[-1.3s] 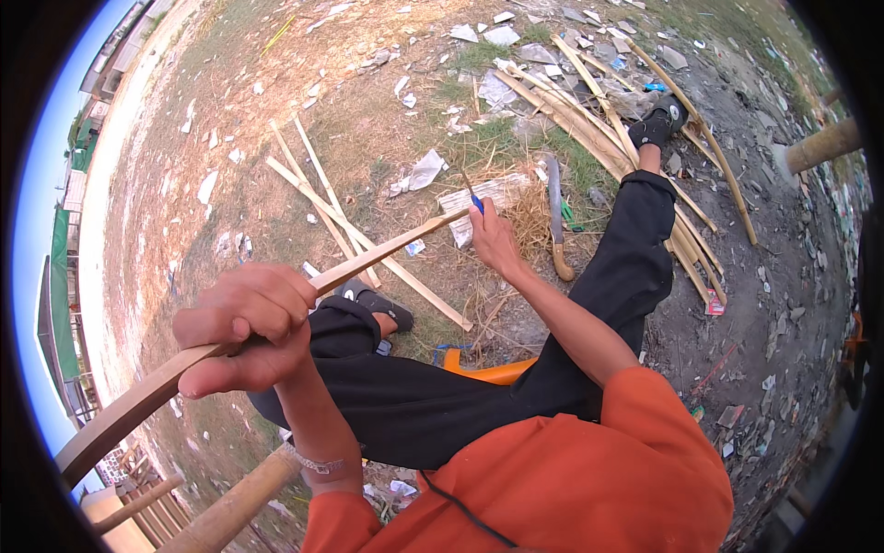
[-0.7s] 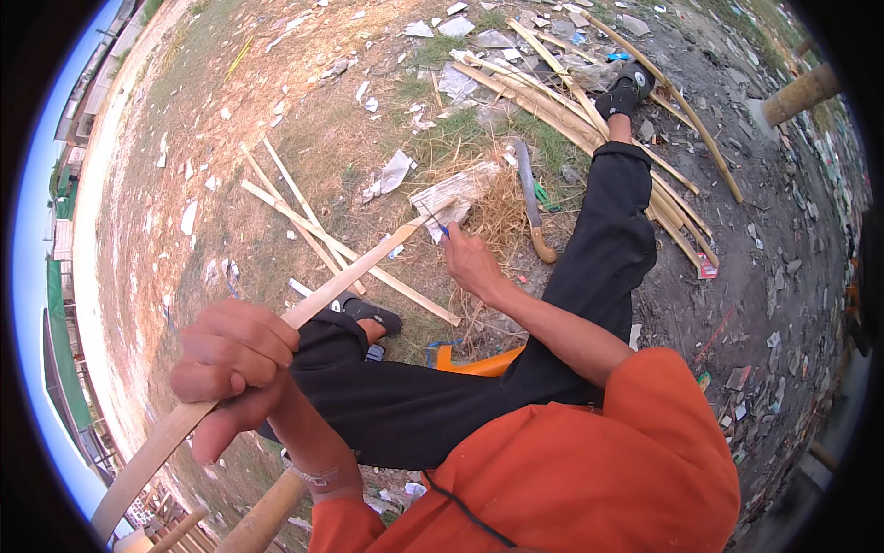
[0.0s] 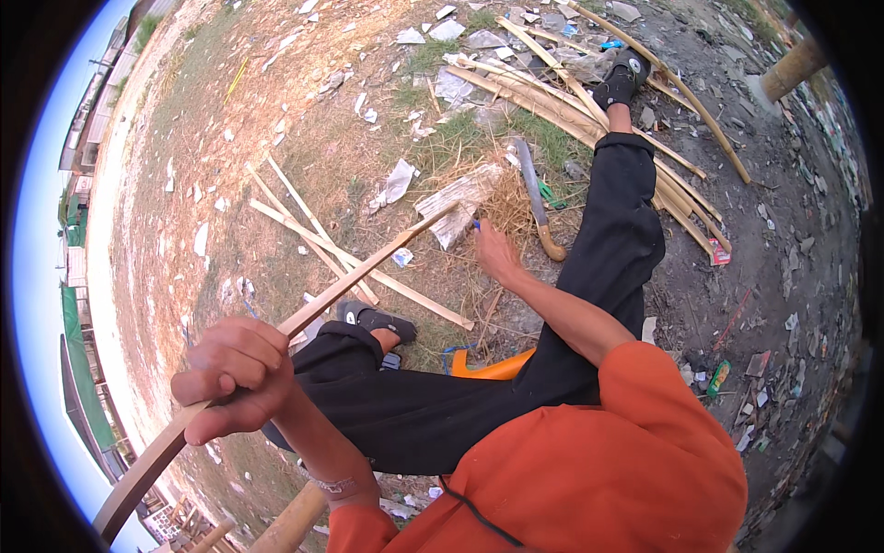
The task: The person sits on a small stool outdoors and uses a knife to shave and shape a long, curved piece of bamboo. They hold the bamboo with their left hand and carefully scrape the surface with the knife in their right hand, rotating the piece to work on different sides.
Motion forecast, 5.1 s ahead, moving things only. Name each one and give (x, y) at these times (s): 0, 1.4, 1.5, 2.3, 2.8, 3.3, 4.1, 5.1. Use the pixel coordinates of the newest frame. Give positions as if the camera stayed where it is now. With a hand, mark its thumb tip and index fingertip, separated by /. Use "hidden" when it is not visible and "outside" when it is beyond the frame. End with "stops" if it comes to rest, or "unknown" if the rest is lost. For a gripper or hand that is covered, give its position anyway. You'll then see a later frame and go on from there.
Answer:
long split bamboo strip: (307, 314) (262, 325) (266, 334) (268, 322) (280, 325) (274, 333) (283, 331) (271, 342)
small blue-handled knife: (475, 224) (451, 205) (452, 210) (461, 199) (424, 229) (421, 235) (423, 236) (410, 227)
left hand: (186, 446)/(216, 382) (157, 367)/(197, 347) (162, 373)/(201, 349) (160, 398)/(188, 355) (161, 402)/(192, 353) (168, 409)/(199, 357) (174, 424)/(203, 367) (169, 400)/(206, 361)
right hand: (477, 230)/(483, 230) (455, 223)/(458, 217) (459, 224)/(462, 217) (462, 203)/(469, 206) (427, 228)/(438, 240) (425, 239)/(435, 249) (427, 241)/(436, 255) (415, 228)/(423, 238)

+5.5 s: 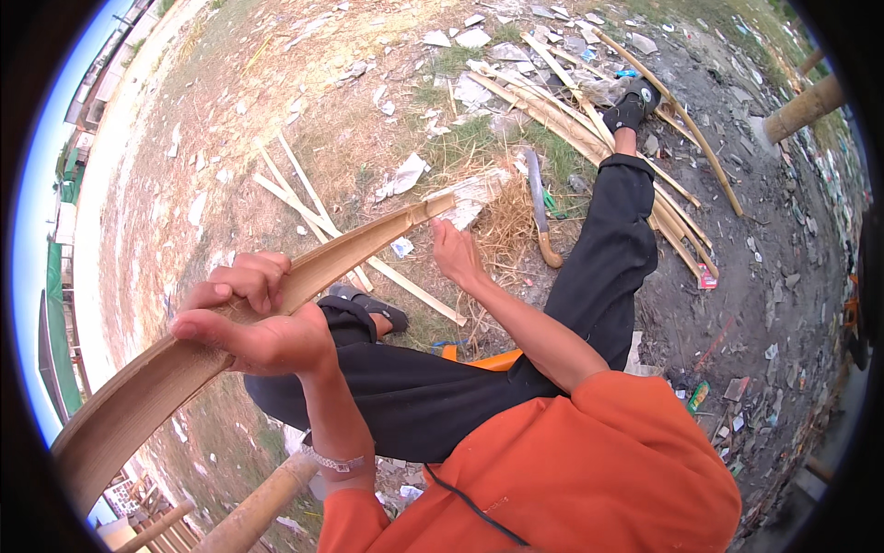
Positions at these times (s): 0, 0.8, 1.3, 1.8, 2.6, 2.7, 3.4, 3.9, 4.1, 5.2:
long split bamboo strip: (307, 276) (279, 271) (281, 297) (300, 279) (312, 278) (312, 275) (314, 275) (311, 277) (307, 274) (316, 284)
small blue-handled knife: (431, 221) (401, 211) (420, 224) (432, 219) (443, 227) (436, 226) (437, 219) (441, 207) (448, 201) (459, 197)
left hand: (175, 330)/(223, 291) (150, 283)/(194, 270) (170, 312)/(213, 288) (170, 345)/(215, 286) (174, 380)/(217, 306) (172, 376)/(215, 304) (166, 371)/(211, 302) (169, 377)/(206, 306) (164, 370)/(202, 303) (204, 420)/(240, 334)
right hand: (439, 218)/(442, 234) (411, 215)/(418, 220) (432, 223)/(430, 231) (438, 216)/(440, 232) (447, 228)/(448, 240) (443, 228)/(445, 239) (442, 219)/(445, 230) (450, 205)/(452, 217) (453, 202)/(453, 215) (463, 195)/(471, 214)

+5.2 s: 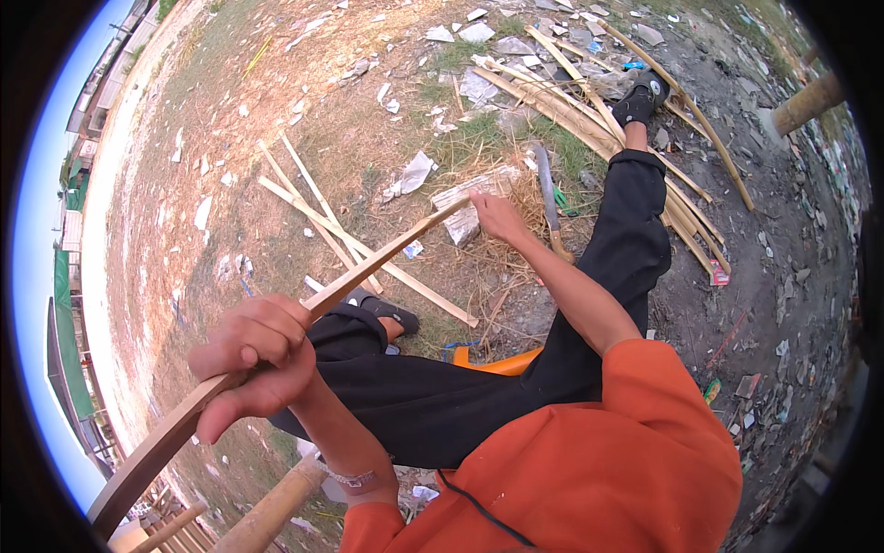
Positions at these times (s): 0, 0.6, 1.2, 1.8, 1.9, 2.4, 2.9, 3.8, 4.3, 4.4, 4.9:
long split bamboo strip: (323, 301) (381, 308) (387, 314) (354, 305) (353, 302) (343, 298) (343, 296) (351, 278) (364, 262) (356, 260) (320, 277)
small blue-handled knife: (471, 195) (476, 226) (474, 215) (472, 215) (470, 214) (466, 207) (478, 201) (473, 206) (474, 209) stops
left hand: (211, 446)/(244, 357) (308, 515)/(319, 411) (325, 528)/(340, 426) (266, 499)/(286, 401) (255, 493)/(278, 395) (228, 470)/(250, 379) (222, 412)/(252, 317) (213, 445)/(250, 343) (216, 444)/(256, 322) (209, 439)/(251, 320) (184, 418)/(224, 331)
right hand: (475, 192)/(483, 212) (478, 227)/(482, 245) (476, 220)/(481, 232) (479, 213)/(476, 226) (474, 213)/(474, 230) (472, 210)/(472, 223) (476, 197)/(487, 210) (474, 204)/(478, 221) (479, 207)/(488, 220) stops

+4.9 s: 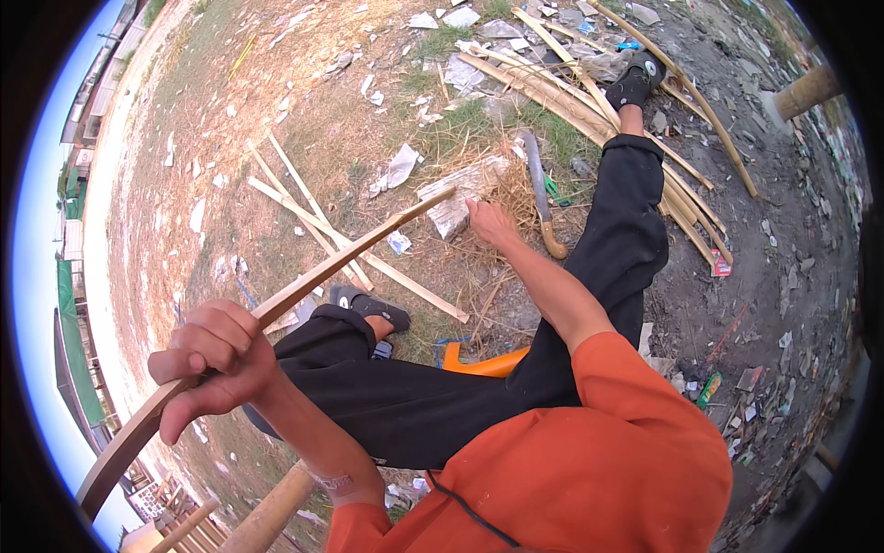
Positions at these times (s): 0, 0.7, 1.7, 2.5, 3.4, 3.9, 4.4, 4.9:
long split bamboo strip: (279, 304) (293, 311) (295, 311) (155, 342) (215, 295) (281, 298) (265, 303) (281, 289)
small blue-handled knife: (467, 202) (446, 210) (460, 201) (512, 209) (441, 226) (427, 221) (499, 233) (417, 219)
left hand: (171, 442)/(195, 365) (199, 479)/(222, 394) (208, 486)/(222, 398) (147, 390)/(153, 276) (144, 284)/(151, 244) (158, 320)/(187, 282) (157, 318)/(189, 306) (155, 324)/(208, 308)
right hand: (467, 195)/(477, 212) (455, 209)/(465, 226) (463, 199)/(470, 214) (512, 219)/(518, 218) (447, 252)/(458, 243) (436, 242)/(446, 238) (498, 240)/(502, 234) (423, 231)/(436, 231)

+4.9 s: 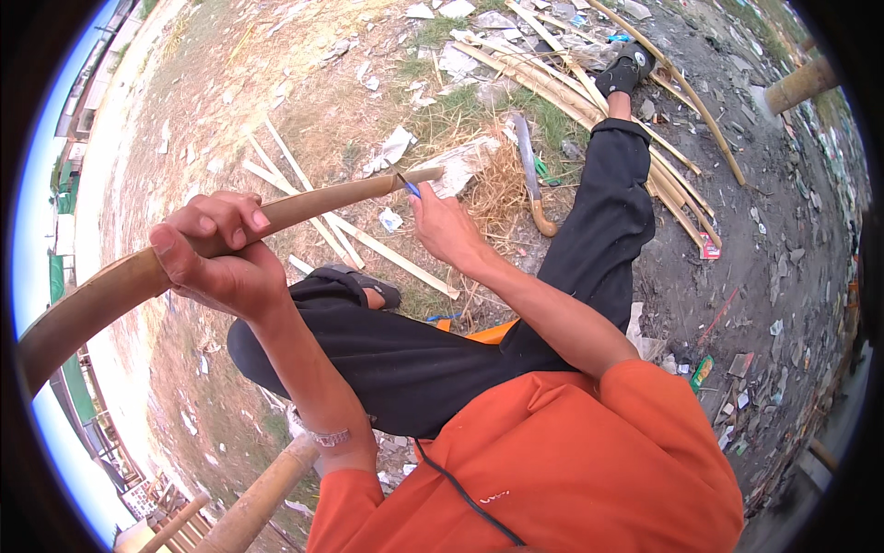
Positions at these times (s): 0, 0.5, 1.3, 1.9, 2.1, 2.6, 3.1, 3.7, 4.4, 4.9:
long split bamboo strip: (282, 213) (284, 219) (276, 219) (277, 225) (282, 224) (278, 225) (282, 230) (274, 229) stops
small blue-handled knife: (410, 187) (405, 189) (400, 184) (402, 187) (415, 192) (419, 180) (458, 180) (409, 190) (424, 191) (444, 178)
left hand: (153, 235)/(207, 231) (151, 233)/(199, 244) (144, 231)/(192, 242) (137, 266)/(198, 268) (133, 280)/(196, 271) (134, 291)/(195, 280) (140, 308)/(200, 285) (142, 291)/(203, 279) (142, 300)/(205, 277) (142, 311)/(202, 286)
right hand: (416, 198)/(428, 200) (409, 204)/(423, 207) (412, 199)/(422, 200) (411, 190)/(420, 207) (423, 191)/(433, 207) (431, 182)/(440, 201) (458, 180)/(468, 193) (419, 187)/(430, 216) (428, 190)/(439, 216) (448, 183)/(457, 203)

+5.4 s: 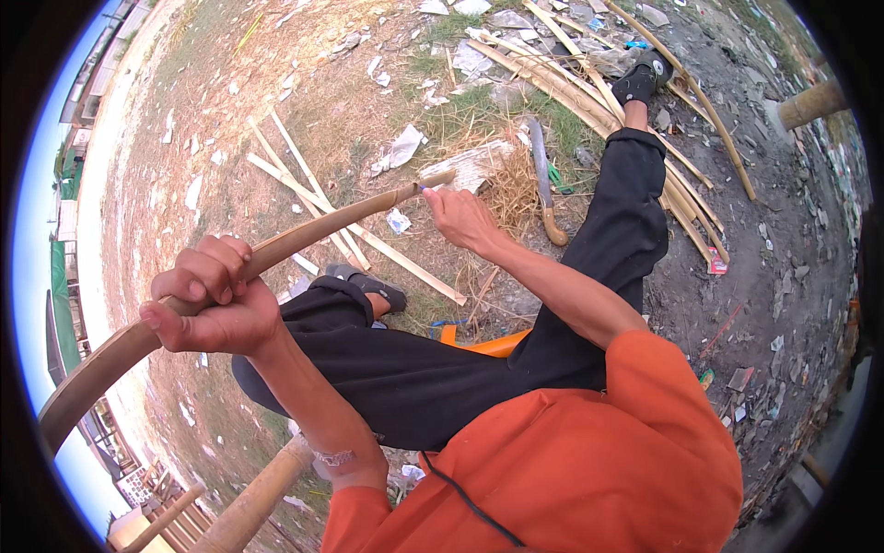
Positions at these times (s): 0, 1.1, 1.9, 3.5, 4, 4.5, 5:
small blue-handled knife: (423, 191) (449, 183) (429, 197) (419, 189) (431, 191) (441, 175) (456, 175)
left hand: (136, 315)/(196, 299) (135, 318)/(198, 309) (155, 329)/(216, 306) (131, 301)/(187, 294) (136, 306)/(189, 299) (131, 295)/(187, 288) (134, 313)/(192, 300)
right hand: (433, 191)/(445, 206) (461, 188)/(472, 206) (435, 197)/(452, 223) (429, 189)/(444, 217) (440, 188)/(453, 216) (445, 177)/(459, 196) (459, 175)/(475, 186)

